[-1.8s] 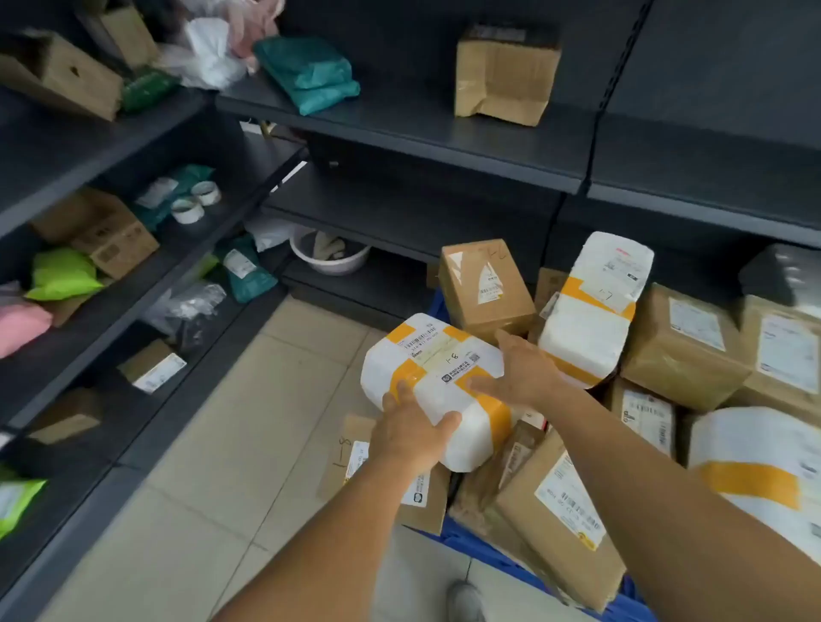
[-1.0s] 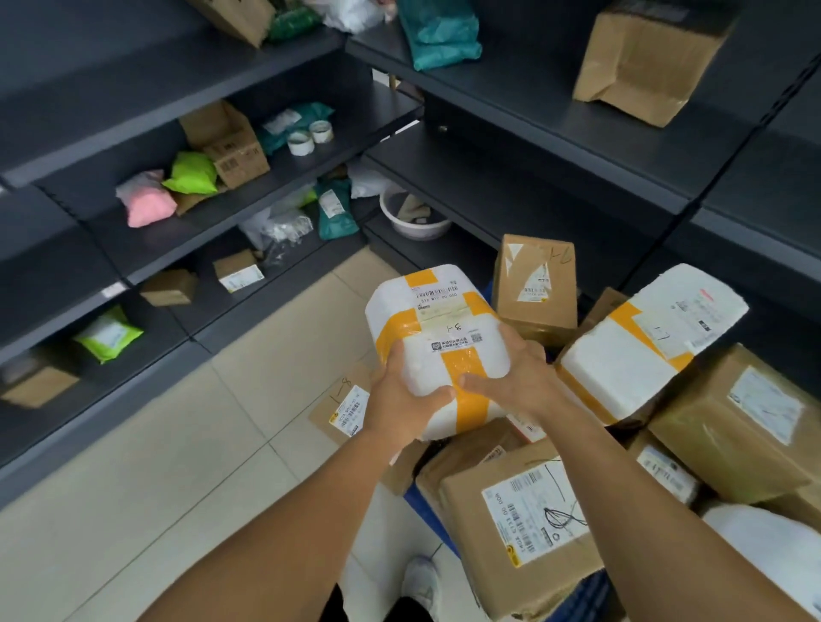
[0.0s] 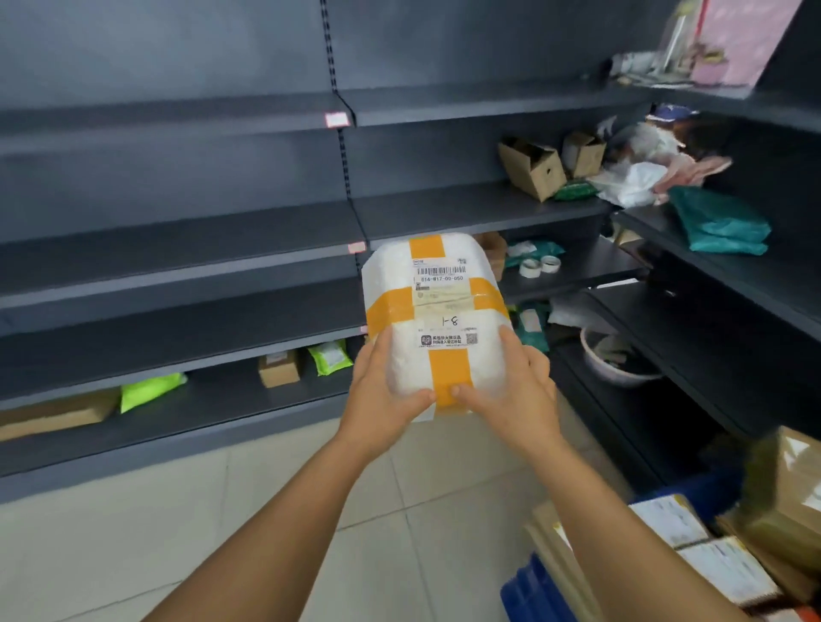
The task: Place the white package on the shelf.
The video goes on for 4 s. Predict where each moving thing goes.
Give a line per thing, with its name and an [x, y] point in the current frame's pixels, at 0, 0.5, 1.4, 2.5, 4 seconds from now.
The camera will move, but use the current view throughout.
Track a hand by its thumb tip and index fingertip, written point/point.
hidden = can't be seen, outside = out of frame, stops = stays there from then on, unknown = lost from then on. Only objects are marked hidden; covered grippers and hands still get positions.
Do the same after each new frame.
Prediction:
small white foam package with crossed orange tape: [436, 321] [86, 344] outside outside outside
left hand: [431, 390]/[390, 321] [112, 396]/[61, 337] outside outside outside
right hand: [454, 385]/[503, 322] [138, 388]/[192, 316] outside outside/[5, 348] outside

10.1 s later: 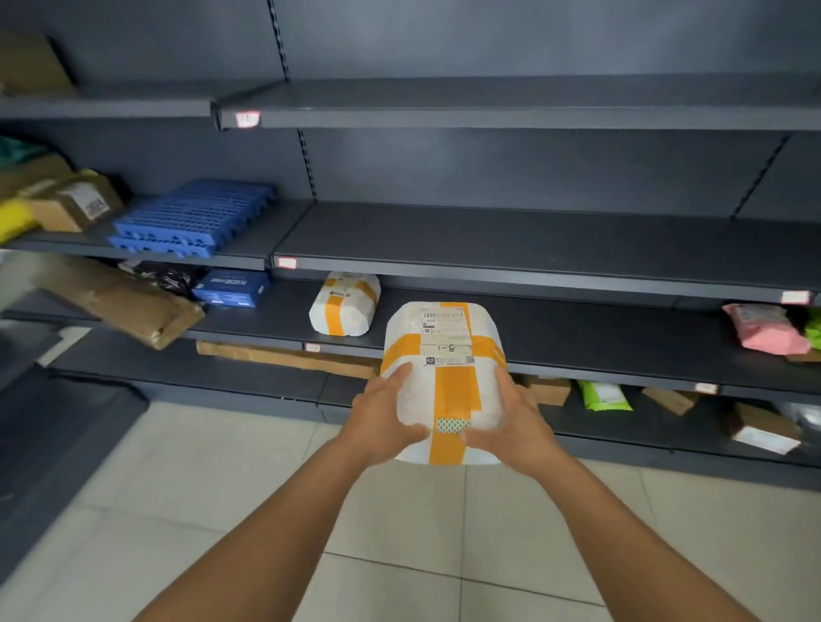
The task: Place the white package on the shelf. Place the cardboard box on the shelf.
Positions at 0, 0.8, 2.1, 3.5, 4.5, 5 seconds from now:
wide white foam package with orange tape and patterned sticker: [444, 380] [411, 326] [401, 303] [421, 335] stops
left hand: [429, 426]/[404, 360] [398, 347]/[387, 315] [397, 328]/[395, 300] outside unknown
right hand: [459, 431]/[497, 363] [420, 347]/[437, 316] [417, 335]/[427, 307] outside unknown

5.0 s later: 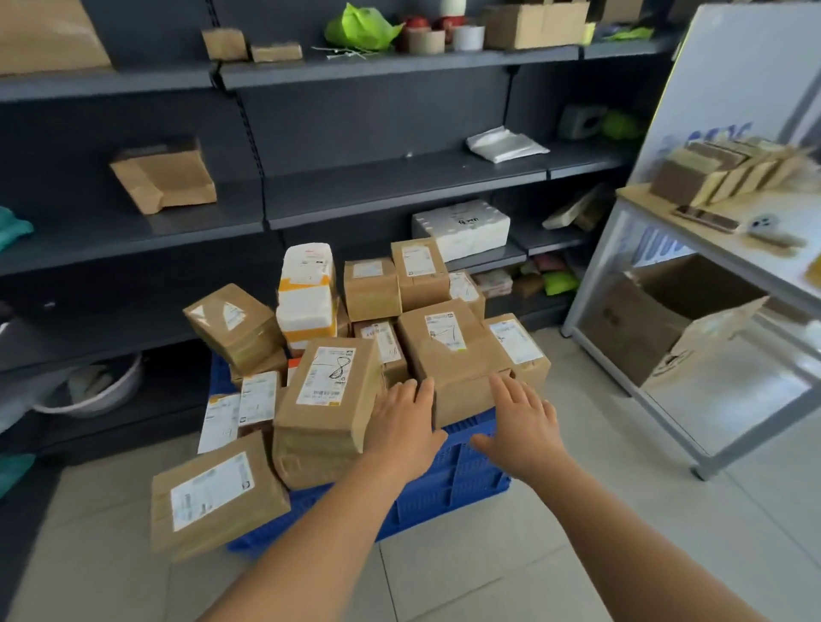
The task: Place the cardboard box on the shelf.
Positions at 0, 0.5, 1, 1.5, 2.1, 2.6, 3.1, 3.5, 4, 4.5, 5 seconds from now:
brown cardboard box with torn label marked 7: [453, 359] [450, 355] [444, 362] [457, 385] [485, 392] [427, 477] hidden hidden hidden hidden hidden
left hand: [445, 421]/[429, 365] [459, 383]/[432, 349] [461, 383]/[426, 351] [470, 412]/[432, 380] [519, 479]/[465, 424] outside/[408, 605] unknown
right hand: [469, 429]/[493, 366] [491, 373]/[501, 335] [477, 375]/[485, 336] [493, 405]/[499, 364] [557, 464]/[561, 392] [555, 589]/[531, 461] unknown

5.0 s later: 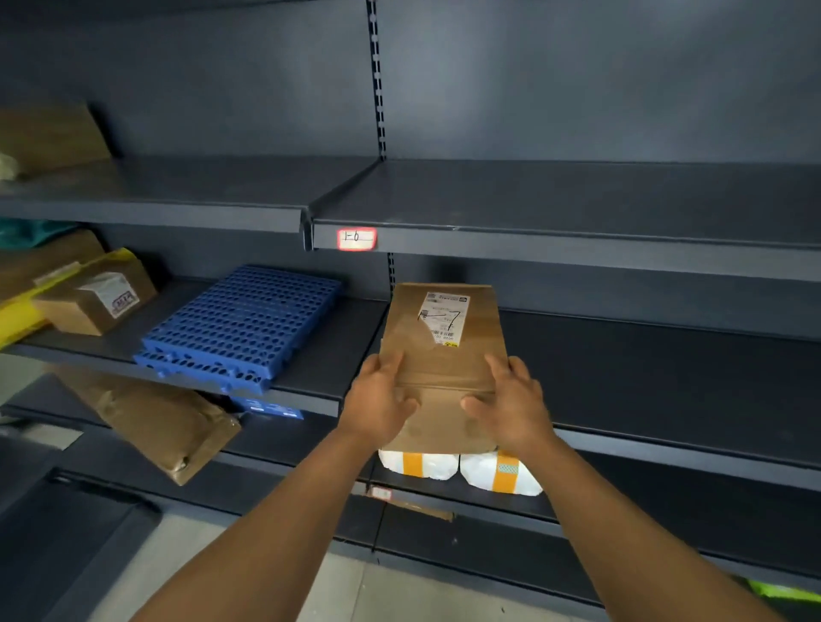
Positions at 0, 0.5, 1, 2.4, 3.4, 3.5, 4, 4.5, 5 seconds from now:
brown cardboard box with torn label marked 7: [443, 362] [436, 333] [434, 321] stops
left hand: [415, 396]/[401, 350] [401, 334]/[396, 298] [482, 372]/[486, 315] unknown
right hand: [464, 395]/[487, 350] [442, 336]/[465, 304] [493, 388]/[536, 336] unknown

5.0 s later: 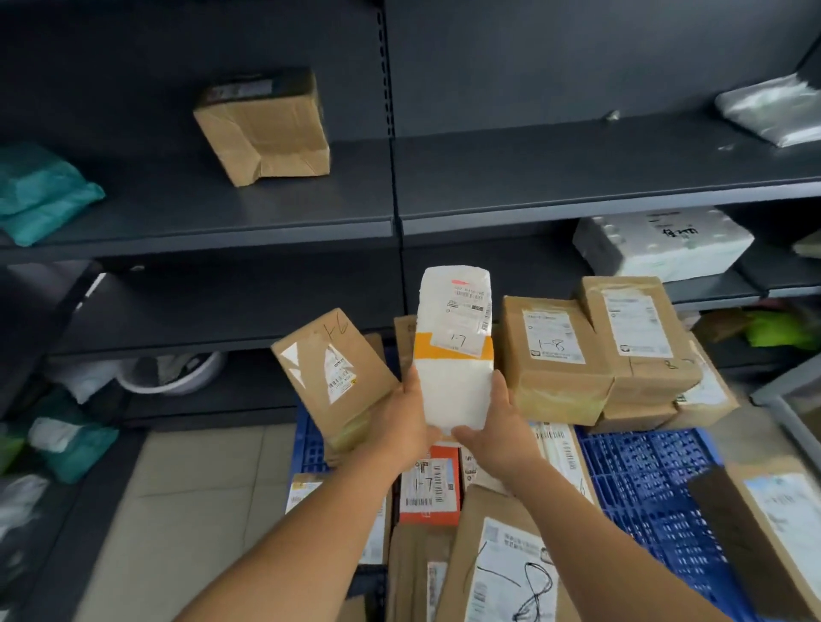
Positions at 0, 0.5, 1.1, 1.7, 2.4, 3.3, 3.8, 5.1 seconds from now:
narrow white foam package with orange tape: [454, 346] [424, 317] outside hidden hidden hidden hidden hidden
left hand: [440, 423]/[418, 354] [424, 417]/[386, 345] outside unknown
right hand: [455, 429]/[492, 366] [449, 417]/[478, 333] outside/[12, 586] unknown

